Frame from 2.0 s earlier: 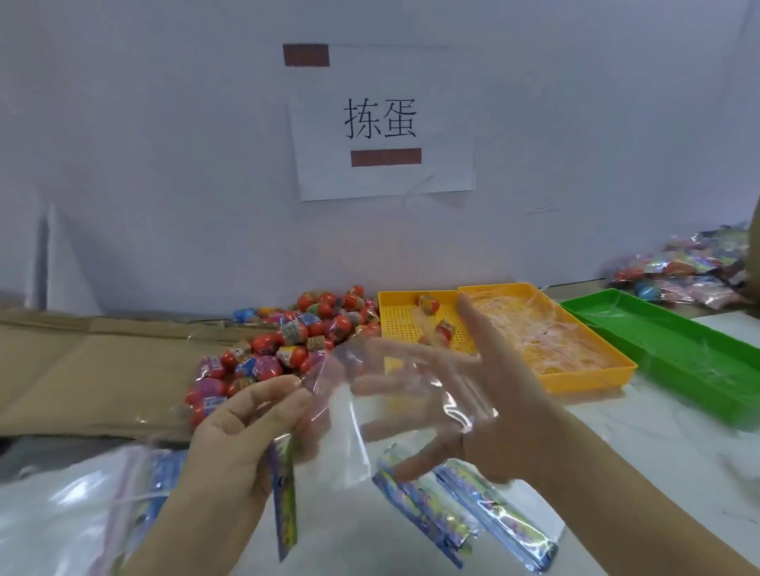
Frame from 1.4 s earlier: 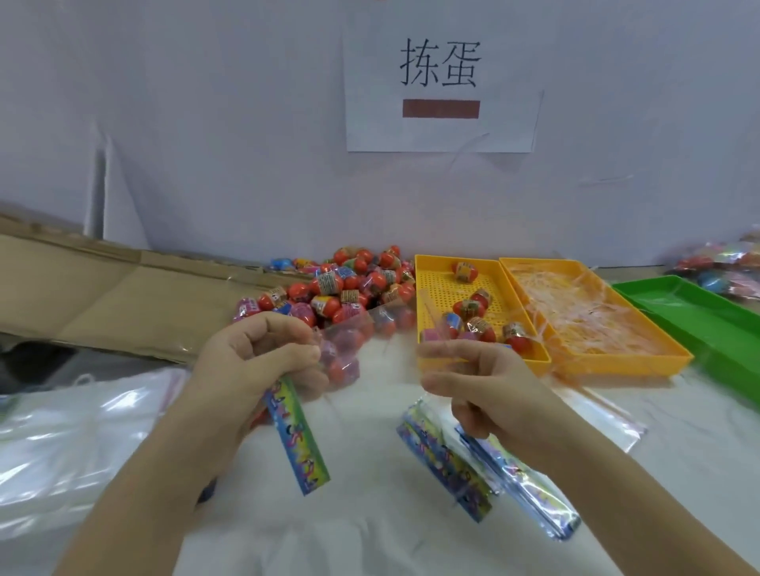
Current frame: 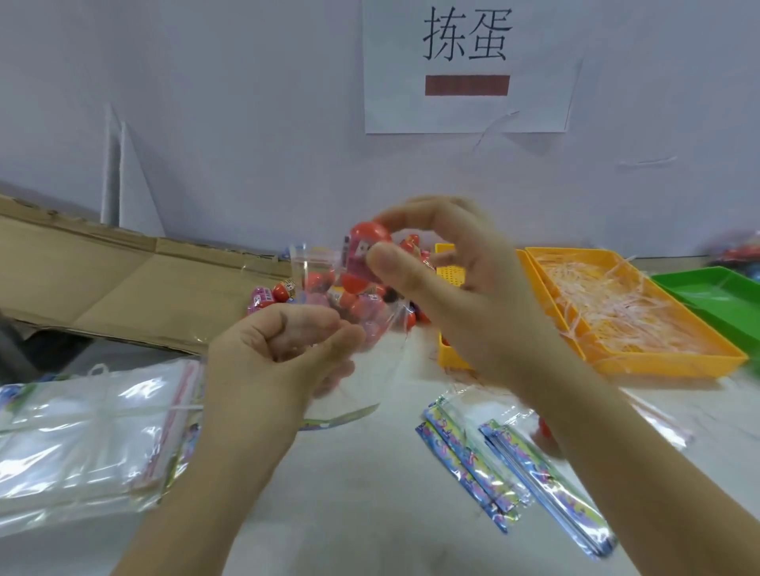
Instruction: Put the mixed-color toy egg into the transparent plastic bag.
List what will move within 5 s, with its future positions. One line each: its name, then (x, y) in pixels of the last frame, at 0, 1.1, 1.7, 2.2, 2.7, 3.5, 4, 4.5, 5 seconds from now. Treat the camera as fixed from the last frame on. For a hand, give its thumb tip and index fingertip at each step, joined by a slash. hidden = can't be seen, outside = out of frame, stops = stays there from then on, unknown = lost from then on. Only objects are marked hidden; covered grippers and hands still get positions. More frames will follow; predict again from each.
clear plastic bag with colorful header: (344, 338) (341, 339) (329, 319) (284, 316) (308, 326) (369, 345) (368, 352) (355, 345) (280, 314)
red toy egg with purple wrapper: (365, 252) (317, 324) (308, 337) (277, 335) (303, 350) (351, 373) (350, 397) (344, 395) (279, 356)
red toy egg with gray-green wrapper: hidden hidden hidden hidden hidden (394, 224) (343, 312) (326, 331) (244, 294)
left hand: (363, 334)/(343, 323) (379, 337)/(349, 285) (328, 297)/(321, 264) (267, 284)/(292, 300) (315, 314)/(321, 299) (415, 397)/(381, 291) (381, 332)/(376, 312) (374, 331)/(366, 300) (289, 289)/(282, 270)
right hand: (369, 244)/(372, 223) (325, 318)/(311, 308) (328, 346)/(324, 326) (373, 317)/(356, 309) (335, 394)/(330, 378) (415, 205)/(393, 202) (350, 269)/(341, 290) (372, 263)/(329, 294) (326, 397)/(327, 363)

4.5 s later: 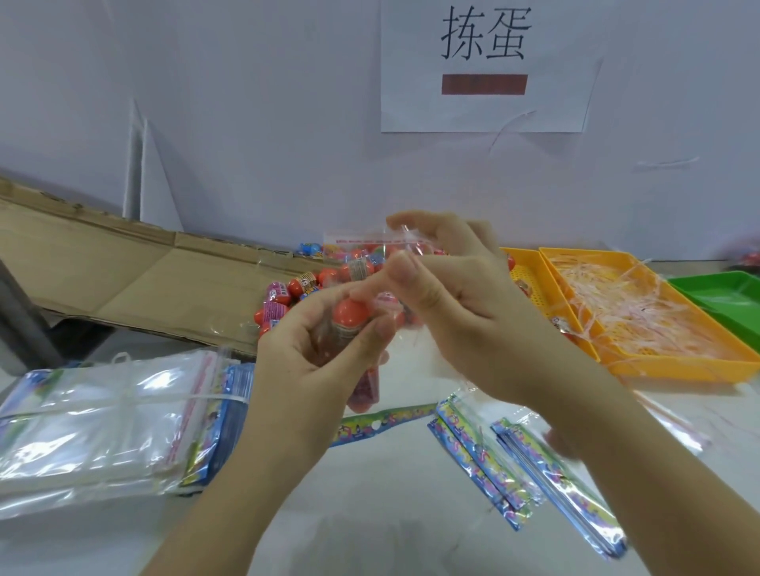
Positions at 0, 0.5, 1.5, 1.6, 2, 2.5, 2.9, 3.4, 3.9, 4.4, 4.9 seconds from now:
clear plastic bag with colorful header: (374, 338) (300, 307) (380, 338) (382, 338) (374, 339) (367, 335) (340, 331) (301, 308) (317, 310) (375, 328) (377, 330)
red toy egg with purple wrapper: (362, 387) (298, 348) (355, 389) (358, 393) (358, 384) (353, 381) (330, 374) (294, 355) (310, 357) (344, 364) (349, 369)
red toy egg with gray-green wrapper: (346, 324) (266, 287) (356, 328) (361, 333) (346, 329) (339, 324) (317, 311) (278, 296) (298, 305) (360, 335) (373, 341)
red toy egg with pink wrapper: hidden hidden (404, 299) (410, 308) (394, 305) (389, 350) (364, 348) (329, 332) (339, 335) (389, 377) hidden
red toy egg with bright pink wrapper: hidden hidden hidden hidden hidden hidden hidden hidden (421, 274) (406, 253) (394, 262)
left hand: (393, 325)/(385, 295) (309, 283)/(303, 264) (399, 346)/(388, 295) (413, 355)/(393, 298) (398, 338)/(384, 292) (382, 323)/(370, 280) (351, 316)/(345, 276) (334, 307)/(322, 294) (353, 313)/(336, 288) (405, 371)/(392, 317) (426, 382)/(401, 310)
right hand: (395, 258)/(349, 288) (339, 391)/(340, 358) (416, 290)/(381, 277) (415, 297)/(376, 291) (390, 302)/(365, 264) (378, 331)/(382, 209) (351, 325)/(354, 315) (378, 279)/(373, 249) (410, 283)/(402, 243) (405, 262)/(400, 220) (393, 269)/(387, 241)

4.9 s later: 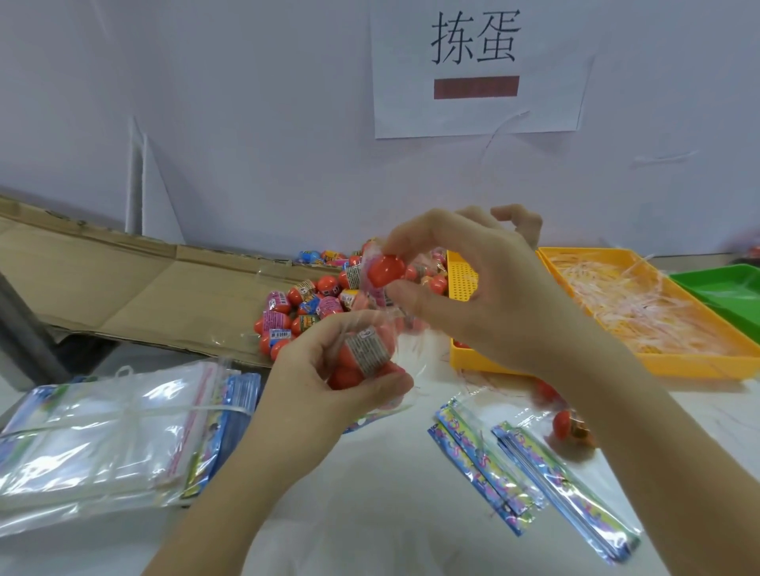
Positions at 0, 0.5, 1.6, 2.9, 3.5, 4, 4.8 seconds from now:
clear plastic bag with colorful header: (370, 338) (372, 335) (363, 349) (359, 399) (363, 420) (349, 411) (394, 374)
red toy egg with purple wrapper: (343, 378) (344, 377) (352, 389) (342, 434) (345, 443) (335, 432) (378, 415)
red toy egg with gray-green wrapper: (367, 349) (370, 351) (338, 337) (347, 378) (357, 388) (344, 381) (377, 369)
red toy egg with pink wrapper: hidden hidden (393, 374) (381, 421) (389, 440) (374, 426) (416, 402)
red toy egg with bright pink wrapper: (384, 271) (393, 301) (389, 321) (386, 365) (398, 385) (381, 375) (415, 350)
thin adhesive backing strip: hidden hidden hidden (402, 276) (507, 332) (604, 313) hidden
left hand: (420, 389)/(395, 317) (409, 388)/(395, 327) (307, 298)/(336, 300) (321, 310)/(348, 292) (335, 325)/(360, 311) (316, 323)/(345, 310) (339, 320)/(363, 290)
right hand: (383, 278)/(376, 250) (395, 306)/(383, 290) (376, 276)/(385, 293) (444, 268)/(448, 268) (564, 331)/(560, 331) (632, 294)/(609, 294) (448, 369)/(425, 324)

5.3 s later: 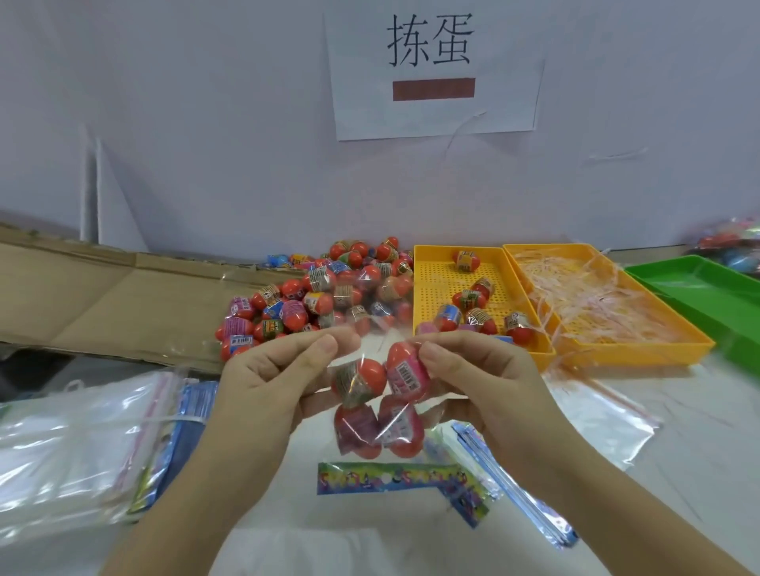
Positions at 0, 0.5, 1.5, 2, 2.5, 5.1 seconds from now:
clear plastic bag with colorful header: (380, 398) (387, 406) (399, 429) (413, 441) (409, 436) hidden
red toy egg with purple wrapper: (357, 430) (365, 431) (369, 442) (386, 451) (379, 449) hidden
red toy egg with gray-green wrapper: (357, 380) (362, 379) (369, 381) (374, 386) (370, 384) hidden
red toy egg with pink wrapper: (401, 426) (409, 424) (418, 433) (436, 434) (428, 434) hidden
red toy egg with bright pink wrapper: (407, 371) (414, 370) (422, 371) (431, 372) (424, 372) hidden
left hand: (330, 352)/(353, 335) (333, 347)/(352, 322) (348, 366)/(355, 376) unknown
right hand: (423, 356)/(400, 349) (433, 352)/(432, 348) (451, 367)/(458, 353) (459, 359)/(467, 349) (463, 357)/(470, 353) (560, 474)/(563, 391)

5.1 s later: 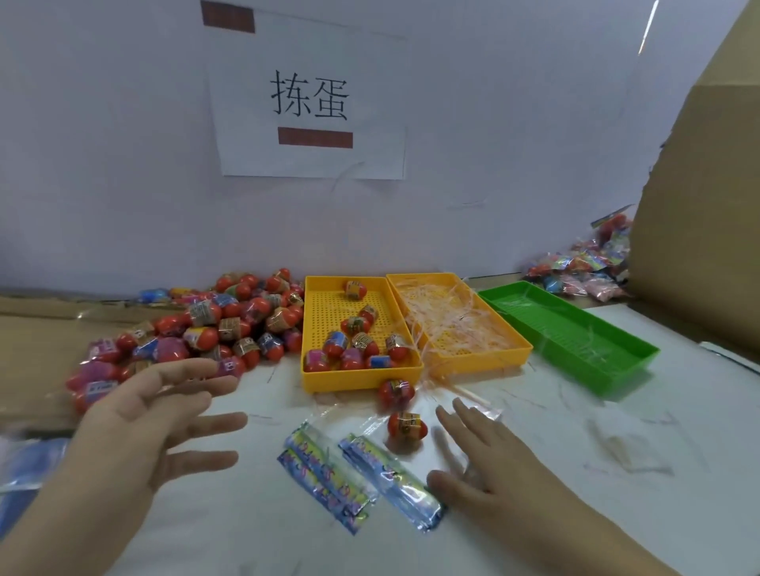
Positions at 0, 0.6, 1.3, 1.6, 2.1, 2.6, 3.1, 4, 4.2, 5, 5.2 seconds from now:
clear plastic bag with colorful header: (422, 451) (458, 275) (215, 417) (235, 408) (251, 417) (218, 402) (205, 402) (242, 445) (245, 445) (248, 417) (261, 400)
red toy egg with magenta patterned wrapper: (395, 393) (395, 393) (395, 393) hidden hidden hidden (387, 384) (278, 388) (267, 403) (231, 435) (246, 408)
red toy egg with gold wrapper: (406, 428) (434, 387) (418, 417) stops
left hand: (197, 399)/(216, 373) (224, 396)/(241, 383) (225, 390)/(252, 374) (228, 403)/(259, 386) (246, 399)/(241, 358) (191, 364)/(220, 350) (217, 394)/(225, 372) (306, 443)/(286, 367) (296, 430)/(289, 364) (246, 385)/(255, 344) (261, 404)/(285, 391)
right hand: (426, 469)/(428, 397) (490, 274)/(457, 281) (249, 427)/(274, 311) (281, 403)/(273, 361) (288, 394)/(286, 383) (270, 412)/(263, 319) (368, 386)/(367, 370) (288, 396)/(268, 355) (273, 405)/(261, 375) (254, 446)/(250, 414) (273, 427)/(264, 390)

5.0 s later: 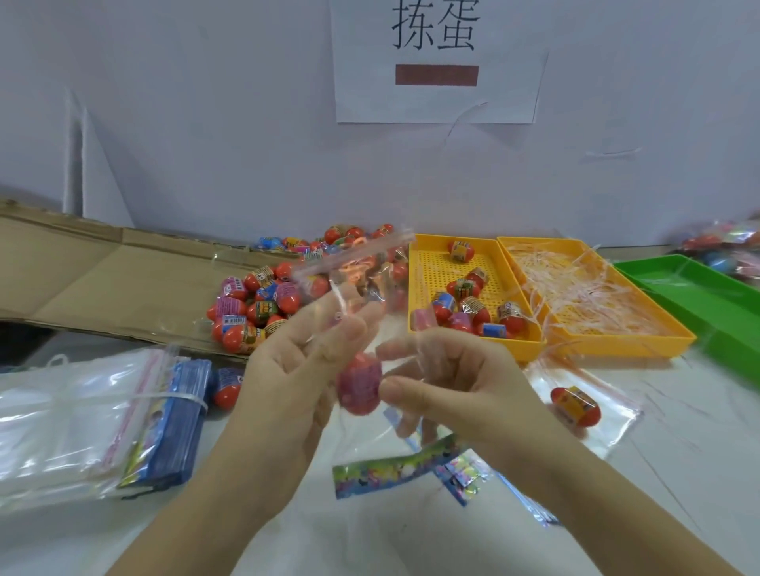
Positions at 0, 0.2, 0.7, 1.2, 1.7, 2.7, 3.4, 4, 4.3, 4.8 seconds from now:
clear plastic bag with colorful header: (380, 368) (390, 353) (351, 333) (374, 338) (434, 370) (400, 369) (333, 331) (347, 319) (358, 339) (341, 321)
red toy egg with magenta patterned wrapper: (359, 384) (370, 359) (339, 363) (363, 384) (398, 401) (366, 403) (312, 371) (315, 364) (324, 370) (325, 370)
red toy egg with gold wrapper: (575, 406) (575, 406) (574, 404) (540, 274) (468, 305) (368, 342) (295, 315) (322, 321) (339, 329) (317, 311)
red toy egg with pink wrapper: hidden hidden hidden hidden hidden hidden (387, 268) (352, 261) (364, 292) (360, 309)
left hand: (385, 334)/(380, 293) (390, 357)/(407, 347) (334, 330)/(354, 333) (384, 365)/(377, 330) (446, 424)/(418, 346) (403, 362)/(403, 355) (333, 322)/(339, 315) (362, 344)/(347, 307) (374, 358)/(374, 323) (343, 331)/(349, 305)
right hand: (379, 399)/(374, 365) (398, 383)/(387, 343) (562, 436)/(570, 394) (542, 301)/(536, 255) (468, 324)/(476, 282) (486, 269)/(458, 259) (364, 270)/(367, 241) (353, 263)/(350, 240) (366, 291)/(340, 282) (335, 283)/(346, 217)

